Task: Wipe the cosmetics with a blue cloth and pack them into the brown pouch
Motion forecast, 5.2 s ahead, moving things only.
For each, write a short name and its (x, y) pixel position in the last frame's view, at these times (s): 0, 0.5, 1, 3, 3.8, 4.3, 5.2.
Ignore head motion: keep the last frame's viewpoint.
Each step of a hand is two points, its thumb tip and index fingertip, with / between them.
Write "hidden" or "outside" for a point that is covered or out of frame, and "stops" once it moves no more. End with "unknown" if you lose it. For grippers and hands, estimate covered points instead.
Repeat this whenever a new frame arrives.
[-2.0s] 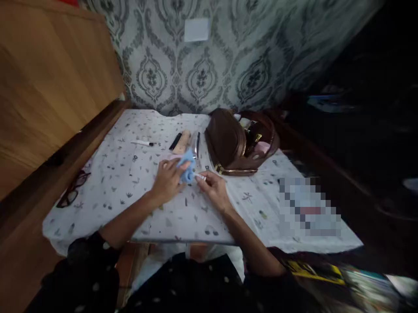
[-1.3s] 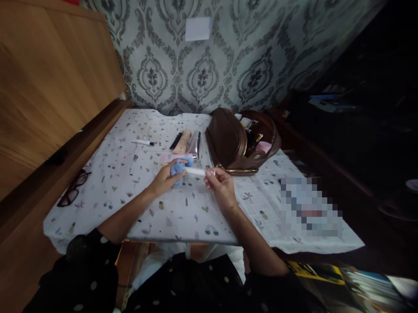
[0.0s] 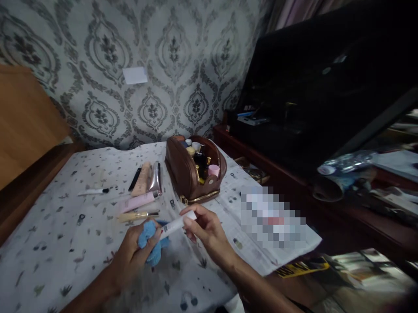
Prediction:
blue cloth: (152, 241) (196, 190) (193, 176) stops
white tube with pink print: (178, 224) (235, 167) (219, 144) (196, 151) (197, 158) (198, 162) hidden
left hand: (160, 227)/(153, 248) (182, 195)/(204, 177) (187, 180)/(202, 164) (183, 179)/(197, 165) unknown
right hand: (184, 217)/(182, 218) (244, 162)/(238, 164) (219, 142)/(214, 143) (196, 153)/(196, 154) (193, 159)/(194, 162) (201, 149)/(204, 156) (193, 164)/(190, 164)

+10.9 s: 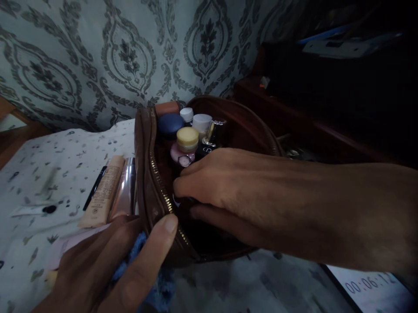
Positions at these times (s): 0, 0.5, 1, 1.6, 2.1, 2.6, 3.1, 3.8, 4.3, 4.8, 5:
blue cloth: hidden (146, 275) (146, 278) (18, 217) (32, 221) outside outside outside outside outside outside
slim white tube with black cap: (34, 210) (34, 210) (34, 210) hidden hidden (113, 246) (117, 269) (127, 257) (130, 259) (114, 264) (123, 257)

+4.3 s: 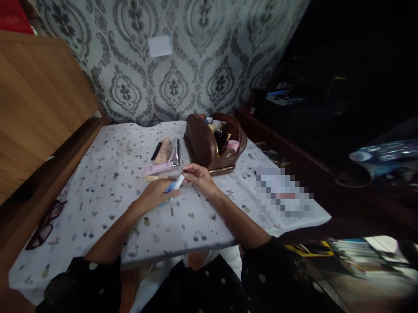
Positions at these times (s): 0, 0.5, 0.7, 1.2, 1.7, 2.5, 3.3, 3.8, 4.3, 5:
blue cloth: (169, 182) (166, 180) (172, 182) (159, 191) (174, 185) (175, 184) (165, 188) (173, 185) (155, 178) (175, 189)
slim white tube with black cap: (180, 181) (172, 183) (177, 180) (170, 186) (179, 180) (179, 181) (173, 181) (175, 181) (170, 173) (159, 173)
right hand: (181, 175)/(182, 170) (180, 180)/(178, 177) (180, 181)/(178, 178) (179, 180)/(178, 177) (178, 179)/(178, 176) (178, 176)/(184, 183) (179, 177)/(184, 176) (179, 181)/(185, 179) (188, 167)/(193, 170) (182, 177)/(183, 178)

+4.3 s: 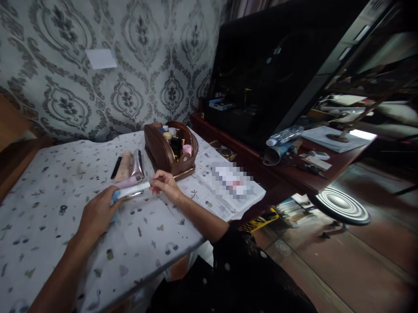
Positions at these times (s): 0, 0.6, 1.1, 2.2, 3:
blue cloth: (116, 199) (136, 206) (119, 203) (111, 207) (113, 206)
slim white tube with black cap: (134, 189) (119, 192) (124, 189) (130, 187) (132, 186)
left hand: (120, 195)/(120, 193) (144, 190)/(136, 187) (124, 183)/(118, 184) (119, 186)/(114, 192) (117, 184)/(118, 189)
right hand: (147, 180)/(155, 180) (141, 192)/(146, 192) (141, 190)/(146, 190) (144, 185)/(146, 181) (146, 178)/(150, 183)

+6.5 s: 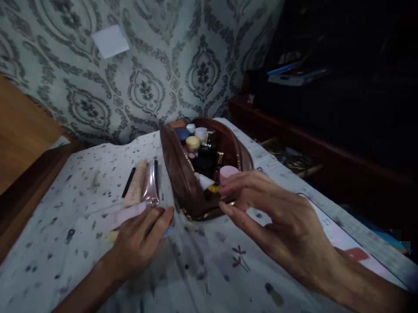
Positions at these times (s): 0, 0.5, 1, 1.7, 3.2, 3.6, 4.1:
blue cloth: (165, 231) (116, 199) (122, 199) (119, 280) (98, 270) (96, 263) (90, 265)
black mascara tube: (129, 183) (129, 183) (131, 181) (140, 239) (137, 240) (135, 240) (131, 243)
left hand: (162, 224)/(172, 211) (118, 188)/(120, 188) (131, 187)/(126, 187) (138, 248)/(130, 251) (111, 238)/(117, 230) (108, 237)/(118, 225) (98, 236)/(111, 224)
right hand: (224, 203)/(235, 220) outside unknown

